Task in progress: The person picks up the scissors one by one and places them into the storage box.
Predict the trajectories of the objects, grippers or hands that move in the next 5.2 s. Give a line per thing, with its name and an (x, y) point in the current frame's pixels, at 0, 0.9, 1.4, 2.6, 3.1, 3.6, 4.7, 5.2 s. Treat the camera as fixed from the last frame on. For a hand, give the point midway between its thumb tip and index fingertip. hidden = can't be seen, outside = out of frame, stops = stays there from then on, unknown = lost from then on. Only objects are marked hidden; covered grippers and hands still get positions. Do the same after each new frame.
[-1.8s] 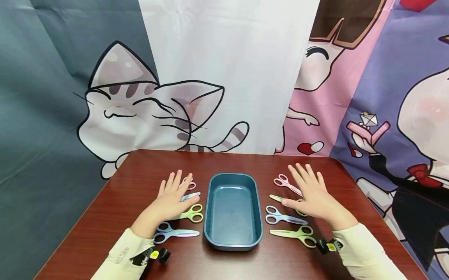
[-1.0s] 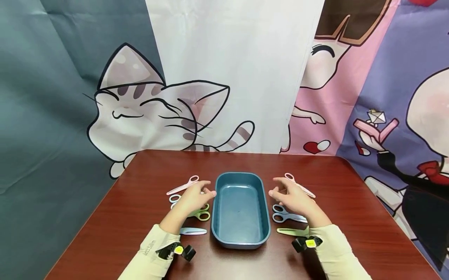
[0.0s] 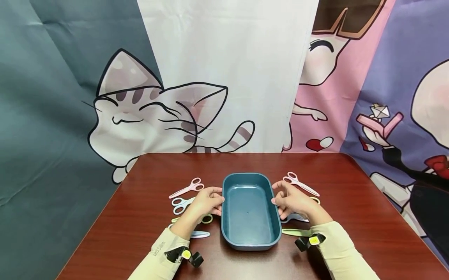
pink scissors: (300, 184) (300, 184) (299, 183) (297, 181) (275, 176) (254, 176) (244, 192) (245, 194)
right hand: (272, 195) (297, 201) (306, 188) (303, 187) (282, 181) (260, 181) (251, 195) (252, 197)

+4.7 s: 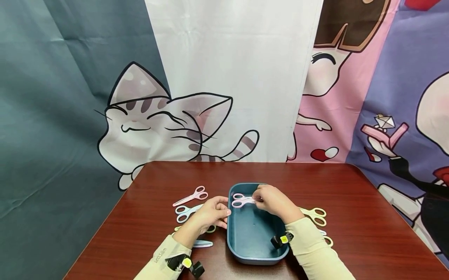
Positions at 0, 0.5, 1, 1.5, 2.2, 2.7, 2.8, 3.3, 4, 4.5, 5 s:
green scissors: (309, 212) (309, 212) (309, 212) (309, 212) (309, 212) (309, 212) (309, 212) (309, 212) (300, 212) (301, 212) (303, 203)
right hand: (255, 204) (256, 206) (258, 209) (257, 209) (256, 209) (255, 201) (260, 194) (295, 188) (304, 213) (305, 215) (306, 206)

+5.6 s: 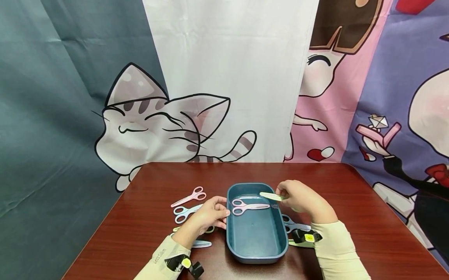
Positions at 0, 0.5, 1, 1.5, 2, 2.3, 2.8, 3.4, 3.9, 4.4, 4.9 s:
green scissors: (280, 198) (262, 203) (254, 208) (253, 212) (254, 217) stops
right hand: (281, 202) (261, 205) (251, 211) (253, 216) (253, 219) (255, 220) (255, 218) (254, 203) (286, 198) (296, 221) (299, 230)

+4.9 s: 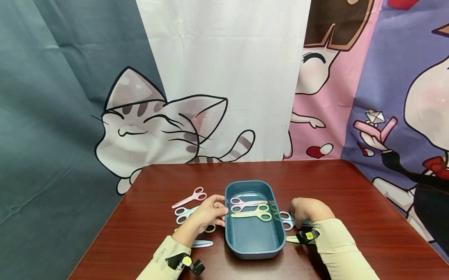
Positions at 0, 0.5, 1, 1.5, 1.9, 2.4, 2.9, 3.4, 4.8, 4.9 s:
light blue scissors: (292, 222) (293, 211) (286, 196) (260, 204) (250, 208) (245, 218) (247, 227) (246, 230) (247, 226) (247, 226)
right hand: (299, 226) (300, 216) (290, 202) (262, 208) (253, 211) (249, 221) (253, 227) (252, 231) (287, 212) (293, 220)

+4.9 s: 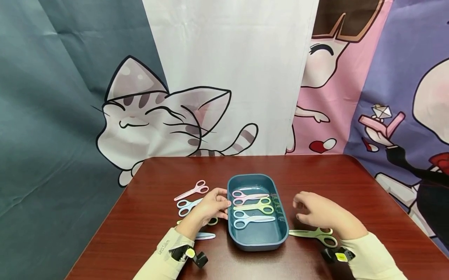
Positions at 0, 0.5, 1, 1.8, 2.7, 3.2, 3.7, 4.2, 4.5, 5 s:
green scissors: (314, 234) (310, 235) (310, 230) (296, 205) (259, 209) (254, 218) (255, 229) stops
right hand: (296, 214) (311, 238) (310, 231) (297, 208) (260, 211) (255, 220) (259, 231) stops

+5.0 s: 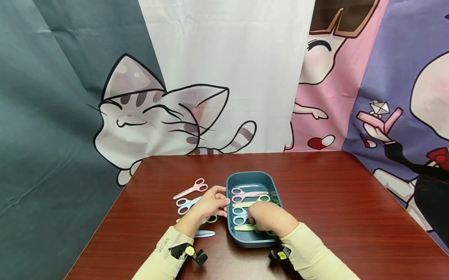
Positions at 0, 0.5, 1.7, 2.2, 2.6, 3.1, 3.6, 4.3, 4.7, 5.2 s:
pink scissors: (192, 189) (192, 189) (192, 189) (192, 189) (197, 187) (195, 187) (195, 184) (216, 181) (240, 185) (256, 187)
left hand: (229, 197) (229, 197) (228, 197) (200, 178) (190, 185) (190, 190) (190, 189) (209, 187) (234, 189) (245, 190)
right hand: (258, 230) (271, 179) (277, 200) stops

